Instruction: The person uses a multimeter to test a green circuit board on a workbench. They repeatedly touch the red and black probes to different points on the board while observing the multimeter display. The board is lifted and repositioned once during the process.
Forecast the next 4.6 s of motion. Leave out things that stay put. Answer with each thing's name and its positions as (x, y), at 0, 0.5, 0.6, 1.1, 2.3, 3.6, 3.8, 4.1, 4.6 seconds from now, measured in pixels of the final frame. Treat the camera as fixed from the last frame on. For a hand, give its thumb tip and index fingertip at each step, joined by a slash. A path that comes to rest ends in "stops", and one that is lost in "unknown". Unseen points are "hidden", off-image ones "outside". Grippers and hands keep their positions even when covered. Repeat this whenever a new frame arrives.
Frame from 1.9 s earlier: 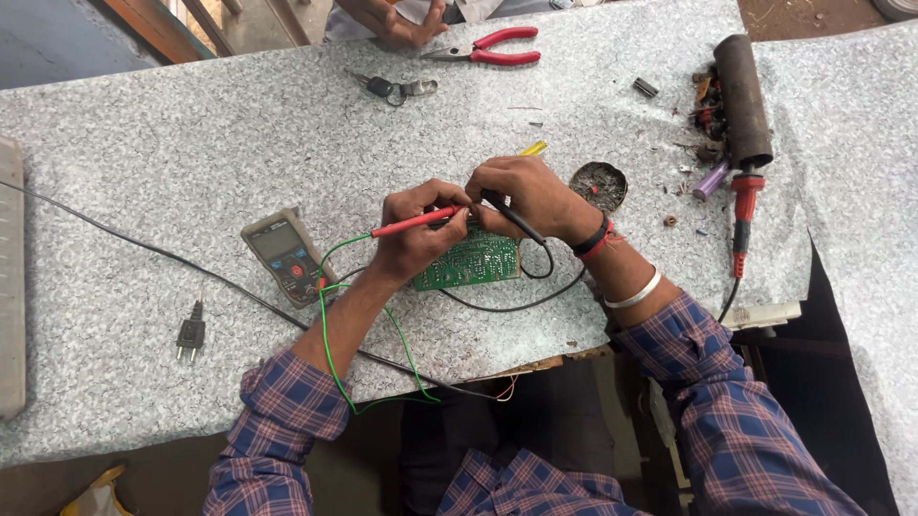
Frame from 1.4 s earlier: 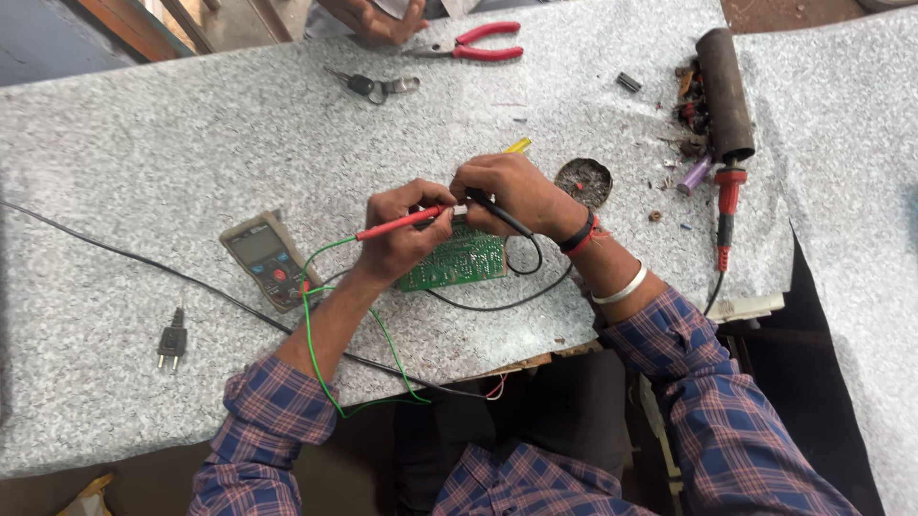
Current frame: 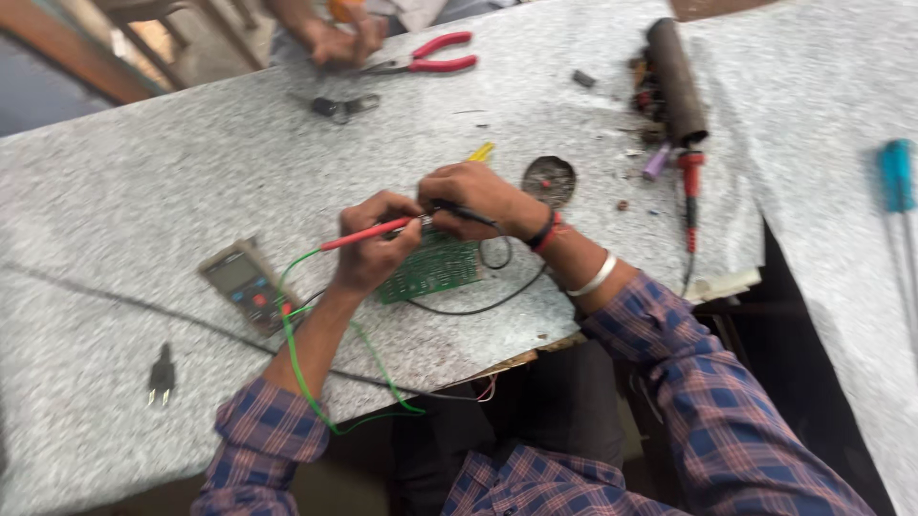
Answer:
red multimeter probe: (367, 234) (369, 234) (371, 235) (368, 235) (357, 228) (330, 215) (334, 214) (345, 215) (354, 218)
black multimeter probe: (468, 214) (461, 213) (462, 213) (463, 216) (465, 206) (474, 189) (477, 187) (479, 182) (483, 178)
left hand: (417, 219)/(414, 213) (415, 223)/(411, 216) (416, 222)/(412, 216) (414, 223)/(410, 217) (406, 224)/(402, 222) (386, 212)/(388, 210) (389, 212)/(392, 212) (400, 213)/(401, 213) (414, 217)/(412, 216)
right hand: (435, 224)/(437, 208) (433, 219)/(429, 211) (434, 220)/(430, 211) (435, 221)/(432, 211) (429, 241)/(434, 221) (428, 217)/(430, 215) (429, 214)/(429, 215) stops

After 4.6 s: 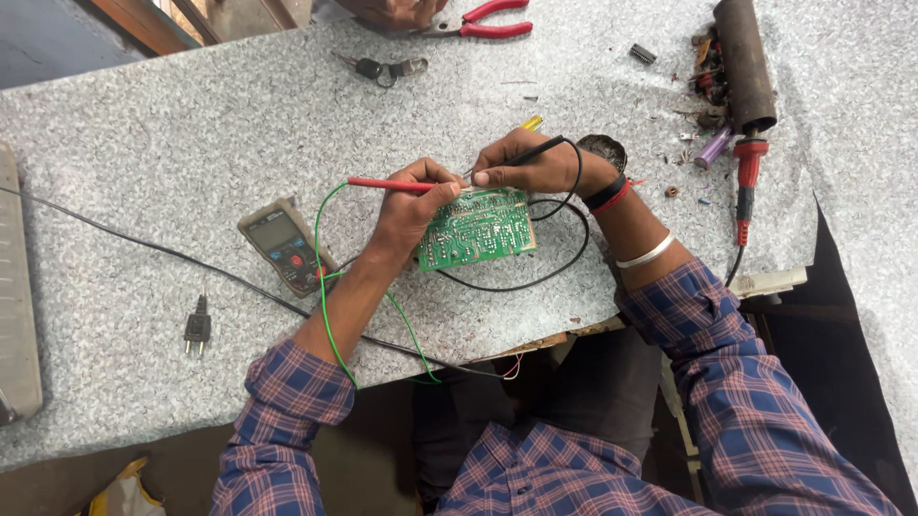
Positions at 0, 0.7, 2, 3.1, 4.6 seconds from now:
green circuit board: (475, 228) (478, 225) (484, 223) (479, 226) (550, 158)
red multimeter probe: (396, 185) (391, 181) (369, 157) (366, 144) (360, 156)
black multimeter probe: (532, 152) (532, 149) (533, 148) (534, 150) (589, 105)
left hand: (458, 188)/(455, 187) (451, 184)/(448, 186) (405, 155)/(425, 191) (403, 149)/(404, 195) (382, 147)/(402, 158)
right hand: (479, 183)/(480, 191) (477, 182)/(480, 188) (476, 170)/(484, 170) (476, 172)/(484, 175) (547, 103)/(545, 120)

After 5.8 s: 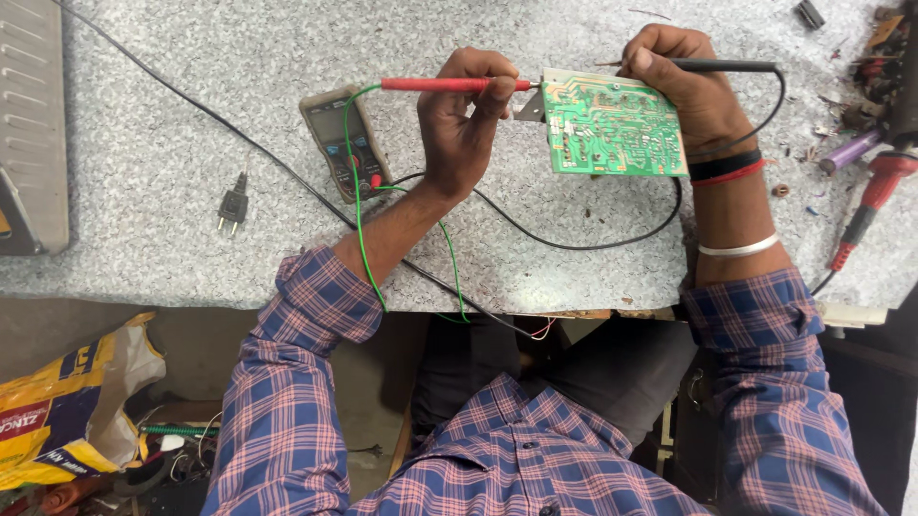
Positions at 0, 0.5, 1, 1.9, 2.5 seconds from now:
green circuit board: (612, 125) (615, 102) (606, 120) (563, 136) (553, 166)
red multimeter probe: (449, 85) (473, 107) (461, 55) (455, 57) (463, 60)
black multimeter probe: (714, 64) (724, 54) (714, 59) (669, 78) (657, 97)
left hand: (506, 84)/(507, 82) (533, 86)/(527, 67) (495, 53)/(525, 76) (522, 72)/(516, 79) (522, 95)/(519, 102)
right hand: (637, 59)/(632, 74) (642, 46)/(634, 60) (629, 59)/(622, 67) (602, 89)/(601, 95) (589, 124)/(574, 129)

